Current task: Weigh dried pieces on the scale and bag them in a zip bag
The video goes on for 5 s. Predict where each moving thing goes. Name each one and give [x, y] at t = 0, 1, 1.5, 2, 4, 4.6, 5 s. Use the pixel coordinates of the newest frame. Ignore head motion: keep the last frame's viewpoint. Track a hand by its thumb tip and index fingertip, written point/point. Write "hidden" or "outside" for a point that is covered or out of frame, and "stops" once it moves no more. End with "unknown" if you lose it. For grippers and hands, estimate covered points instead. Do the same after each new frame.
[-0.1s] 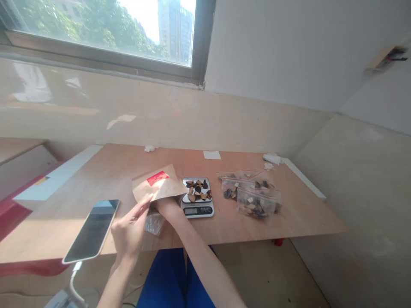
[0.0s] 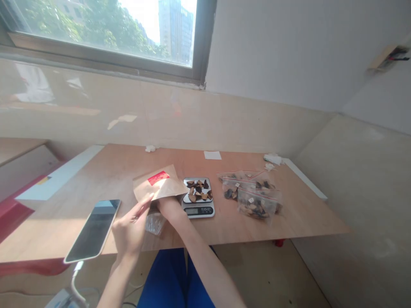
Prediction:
brown paper pouch: [159, 184] [158, 179] [157, 180] [158, 179] [156, 184] [161, 180] [157, 170]
long tan dried piece: hidden hidden hidden hidden hidden [172, 184] [199, 182]
left hand: [148, 204]/[148, 195] [140, 180]/[139, 174] [140, 182]/[139, 176] [142, 183]/[140, 177] [152, 201]/[152, 193] [147, 187]/[146, 180] [146, 160]/[146, 157]
right hand: [158, 199]/[151, 194] [201, 183]/[198, 181] [206, 186]/[201, 186] [209, 185]/[205, 186] unknown

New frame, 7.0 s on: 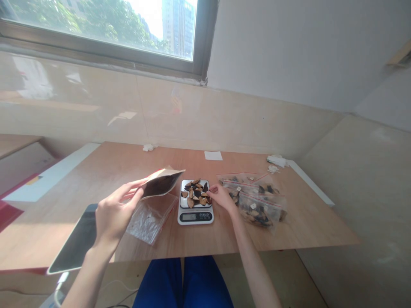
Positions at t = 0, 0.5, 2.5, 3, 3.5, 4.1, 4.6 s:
brown paper pouch: [161, 183] [161, 184] [157, 189] [149, 167] stops
small dark dried piece: hidden hidden hidden [212, 226] [229, 239] stops
left hand: [143, 189]/[145, 183] [144, 189]/[146, 183] [139, 206]/[142, 196] [140, 151]/[126, 137] [204, 197]/[205, 192] [204, 193]/[205, 191] [192, 191]/[193, 186]
right hand: [208, 191]/[209, 190] [210, 189]/[209, 191] [153, 200]/[150, 195] [209, 230]/[205, 242] [224, 243]/[223, 258] [225, 245]/[225, 260] [225, 245]/[223, 255]

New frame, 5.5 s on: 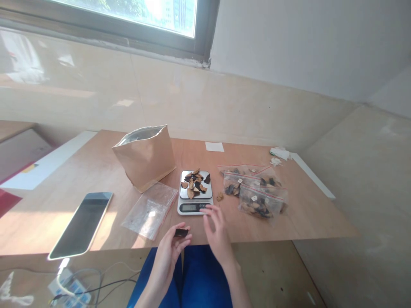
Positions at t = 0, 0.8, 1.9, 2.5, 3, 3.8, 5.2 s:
clear zip bag: [150, 210] [150, 210] [150, 210] [150, 210] [150, 210] [150, 210] [170, 203]
small dark dried piece: hidden hidden [182, 220] [177, 216] [188, 228] [205, 248] hidden
flat dark dried piece: [182, 233] [181, 234] [179, 235] [169, 227] [159, 188] hidden hidden
round tan dried piece: [220, 197] [208, 188] [207, 188] [207, 188] [207, 188] [207, 188] hidden
left hand: [177, 225]/[183, 223] [177, 226]/[184, 225] [179, 228]/[183, 225] [165, 220]/[172, 217] [158, 184]/[160, 180] [155, 133]/[156, 130] [162, 189]/[165, 196]
right hand: [207, 216]/[200, 211] [211, 194]/[209, 188] [189, 219]/[185, 218] [184, 212]/[180, 211] [194, 211]/[186, 205] [199, 236]/[187, 240] [193, 187]/[201, 174]

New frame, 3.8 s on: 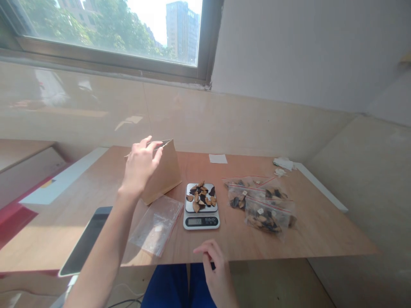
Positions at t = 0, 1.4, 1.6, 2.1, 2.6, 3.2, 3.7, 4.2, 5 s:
clear zip bag: [156, 225] [179, 217] [179, 215] [176, 214] [175, 215] [176, 216] [170, 212] [170, 215] [177, 210]
pile of dried pieces: [202, 198] [200, 194] [199, 193] [197, 194] [195, 196] [202, 195] [204, 194] [205, 193] [179, 205]
left hand: [164, 150]/[165, 147] [170, 202]/[173, 209] [169, 200]/[173, 202] [166, 201]/[169, 199] [165, 200]/[167, 205] [167, 198]/[170, 197] [159, 204]/[161, 207] [159, 209]/[158, 212] [169, 201]/[168, 204]
right hand: [206, 252]/[194, 256] [198, 200]/[206, 187] [197, 199]/[204, 188] [199, 195]/[201, 187] [206, 186]/[203, 189] [169, 183]/[167, 199] [183, 200]/[185, 188] [186, 194]/[189, 197] [201, 182]/[195, 178]

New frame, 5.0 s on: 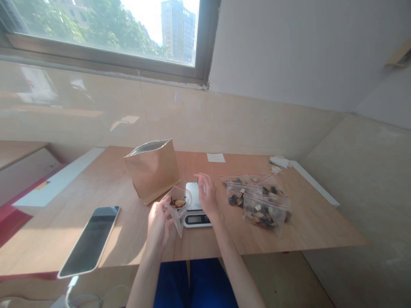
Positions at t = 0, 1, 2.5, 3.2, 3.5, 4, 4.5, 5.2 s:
clear zip bag: [177, 208] [180, 206] [183, 227] [193, 229] [196, 230] [198, 232] [195, 230] [198, 228]
pile of dried pieces: [179, 204] [179, 203] [174, 232] [193, 236] [196, 238] [198, 239] [195, 236] [198, 234]
left hand: [168, 199]/[168, 202] [169, 196]/[169, 201] [162, 212]/[161, 214] [174, 217]/[174, 217] [175, 215]/[178, 213] [172, 221]/[173, 221] [177, 217]/[179, 217] [181, 219]/[183, 216]
right hand: [200, 180]/[193, 177] [198, 185]/[192, 184] [218, 217]/[210, 228] [224, 212]/[213, 217] [227, 214]/[218, 216] [234, 215]/[221, 220] [220, 214]/[212, 218] [215, 217]/[210, 216]

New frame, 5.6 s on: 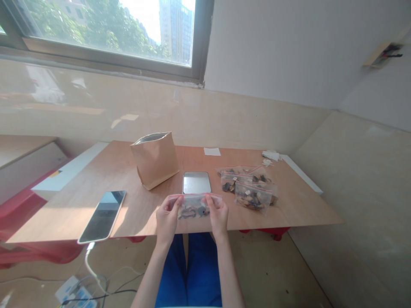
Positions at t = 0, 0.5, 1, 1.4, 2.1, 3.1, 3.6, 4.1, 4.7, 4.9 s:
clear zip bag: [193, 207] [194, 208] [193, 208] [193, 209] [192, 212] [251, 194] [256, 196] stops
smartphone with charging cable: [103, 216] [103, 216] [103, 216] [103, 216] [103, 216] [107, 209] [109, 207] [110, 216] [108, 225] [104, 227]
pile of dried pieces: [193, 211] [194, 212] [193, 213] [193, 214] [192, 219] [251, 198] [256, 201] stops
left hand: [183, 197]/[184, 197] [186, 201]/[187, 200] [189, 201]/[191, 202] [191, 202]/[193, 203] [187, 201]/[188, 204] [120, 205]/[96, 208] [124, 202]/[107, 206] [125, 212]/[109, 219] [115, 212]/[102, 215] [108, 217]/[103, 212]
right hand: [208, 194]/[204, 197] [201, 199]/[199, 203] [198, 201]/[196, 204] [198, 201]/[197, 205] [204, 198]/[195, 208] [249, 181]/[257, 178] [242, 192]/[240, 188] [242, 192]/[240, 189] [240, 193]/[241, 185] [241, 191]/[242, 182]

